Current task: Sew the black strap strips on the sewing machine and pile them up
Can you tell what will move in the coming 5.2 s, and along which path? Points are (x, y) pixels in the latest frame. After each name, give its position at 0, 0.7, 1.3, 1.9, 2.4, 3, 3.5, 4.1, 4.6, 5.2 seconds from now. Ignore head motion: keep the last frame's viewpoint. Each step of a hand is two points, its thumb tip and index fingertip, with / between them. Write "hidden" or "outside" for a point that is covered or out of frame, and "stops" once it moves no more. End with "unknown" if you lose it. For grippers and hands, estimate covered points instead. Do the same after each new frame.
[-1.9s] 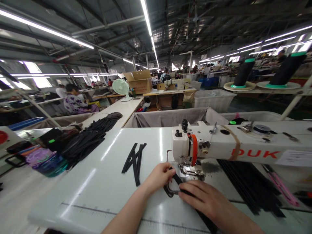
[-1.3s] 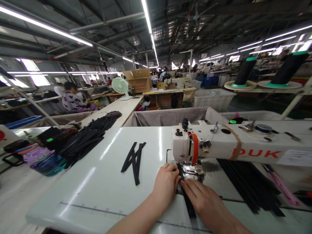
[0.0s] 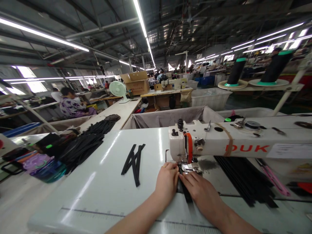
black strap strip: (183, 185) (181, 173) (179, 168) (179, 166) (176, 166) (152, 149) (181, 199) (183, 195) (185, 197) (182, 181)
left hand: (178, 172)/(182, 176) (178, 172)/(182, 176) (178, 173)/(183, 175) (178, 171)/(181, 174) (174, 165)/(178, 166) (157, 149)/(156, 149) (178, 175)/(179, 172) (179, 174)/(182, 180) (179, 173)/(181, 181) (177, 172)/(182, 175)
right hand: (190, 181)/(180, 177) (192, 186)/(182, 184) (191, 180)/(181, 173) (191, 180)/(181, 173) (191, 180)/(181, 174) (191, 181)/(182, 175) (189, 190)/(179, 186) (190, 189)/(180, 186) (189, 189)/(180, 185) (193, 193)/(185, 197)

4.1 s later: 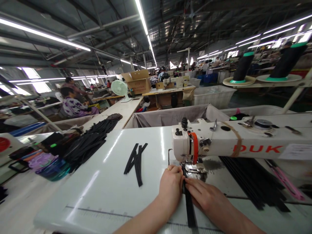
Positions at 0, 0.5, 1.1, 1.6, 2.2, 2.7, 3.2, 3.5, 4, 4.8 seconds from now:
black strap strip: (188, 197) (190, 199) (186, 183) (185, 172) (184, 169) (182, 168) (151, 155) (147, 157) stops
black strap strip: hidden hidden hidden hidden hidden hidden hidden (228, 168) (200, 200) (189, 203)
left hand: (183, 175)/(186, 181) (182, 174)/(185, 181) (181, 173)/(186, 176) (182, 176)/(186, 179) (182, 176)/(185, 181) (191, 176)/(185, 164) (153, 157)/(152, 163) (180, 166)/(176, 181) (190, 177)/(185, 179) (180, 175)/(183, 170)
right hand: (195, 190)/(184, 187) (193, 191)/(184, 186) (198, 195)/(189, 199) (197, 184)/(186, 181) (196, 182)/(186, 177) (218, 167)/(215, 162) (231, 166)/(232, 169) (227, 165)/(228, 166) (193, 194)/(195, 196) (198, 193)/(182, 182)

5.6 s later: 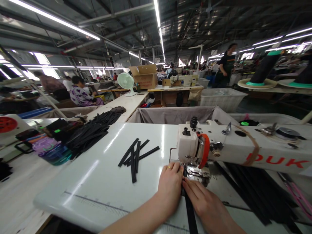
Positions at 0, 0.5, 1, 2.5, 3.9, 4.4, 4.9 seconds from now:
black strap strip: (189, 205) (189, 205) (187, 190) (186, 173) (183, 169) (156, 166) (187, 198)
left hand: (182, 174)/(183, 169) (182, 173)/(183, 169) (182, 174)/(186, 172) (185, 176)/(186, 175) (174, 162)/(181, 160) (161, 160)/(160, 158) (183, 178)/(181, 179)
right hand: (200, 195)/(182, 183) (198, 192)/(182, 181) (198, 195)/(187, 194) (199, 188)/(184, 178) (198, 188)/(185, 180) (194, 192)/(184, 185) (198, 197)/(183, 190)

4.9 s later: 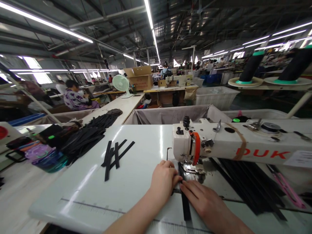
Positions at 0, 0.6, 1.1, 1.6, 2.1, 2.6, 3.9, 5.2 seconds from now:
black strap strip: (184, 196) (185, 191) (185, 191) (183, 178) (182, 169) (181, 167) (152, 153) (150, 156)
black strap strip: hidden hidden hidden hidden hidden hidden (217, 182) (187, 206)
left hand: (180, 177)/(178, 178) (182, 173)/(183, 181) (180, 172)/(183, 180) (178, 173)/(184, 175) (180, 174)/(185, 176) (181, 172)/(184, 176) (165, 159)/(164, 165) (178, 171)/(179, 167)
right hand: (195, 194)/(181, 188) (194, 193)/(180, 183) (192, 189)/(180, 182) (194, 192)/(184, 191) (194, 182)/(183, 176) (194, 183)/(184, 175) (205, 180)/(203, 181) (193, 195)/(180, 182)

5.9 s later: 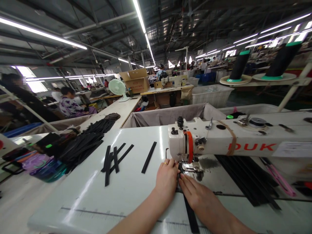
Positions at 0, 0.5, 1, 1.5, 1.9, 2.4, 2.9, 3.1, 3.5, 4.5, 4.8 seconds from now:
black strap strip: (188, 205) (188, 203) (189, 202) (187, 198) (187, 197) (183, 183) (181, 170) (181, 169) (180, 167) (179, 167) (153, 153)
left hand: (177, 169)/(179, 167) (178, 172)/(181, 177) (181, 170)/(184, 175) (178, 167)/(183, 173) (179, 177)/(182, 183) (180, 176)/(182, 177) (180, 175)/(182, 177) (180, 174)/(182, 178) (179, 173)/(183, 173) (175, 162)/(177, 164) (154, 153)/(156, 154)
right hand: (194, 191)/(179, 180) (194, 188)/(179, 179) (195, 187)/(179, 179) (192, 185)/(178, 175) (191, 185)/(180, 181) (193, 193)/(185, 195) (190, 184)/(181, 179) (189, 183)/(181, 177) (190, 182)/(180, 175) (190, 181)/(181, 175) (192, 182)/(182, 178)

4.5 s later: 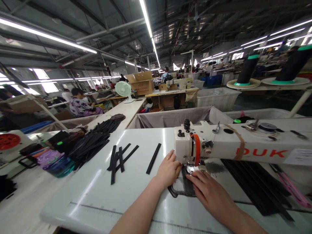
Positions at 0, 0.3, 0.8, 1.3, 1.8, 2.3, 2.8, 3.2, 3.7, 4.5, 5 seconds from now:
black strap strip: (183, 170) (157, 155) (189, 195) (188, 193) (188, 191) (187, 187) (185, 173) (185, 169) (185, 169) (173, 162) (189, 185)
left hand: (180, 165)/(182, 167) (158, 155)/(161, 156) (182, 180)/(182, 174) (184, 179)/(186, 182) (184, 176)/(187, 180) (185, 176)/(188, 179) (184, 176)/(188, 179) (184, 175)/(189, 179) (186, 174)/(189, 178) (173, 162)/(177, 162) (182, 188)/(179, 184)
right hand: (195, 185)/(186, 178) (197, 186)/(187, 181) (200, 193)/(184, 186) (198, 195)/(184, 188) (199, 194)/(184, 186) (198, 190)/(185, 184) (197, 188)/(187, 182) (196, 182)/(187, 176) (196, 183)/(188, 177) (197, 186)/(187, 181) (198, 203)/(188, 188)

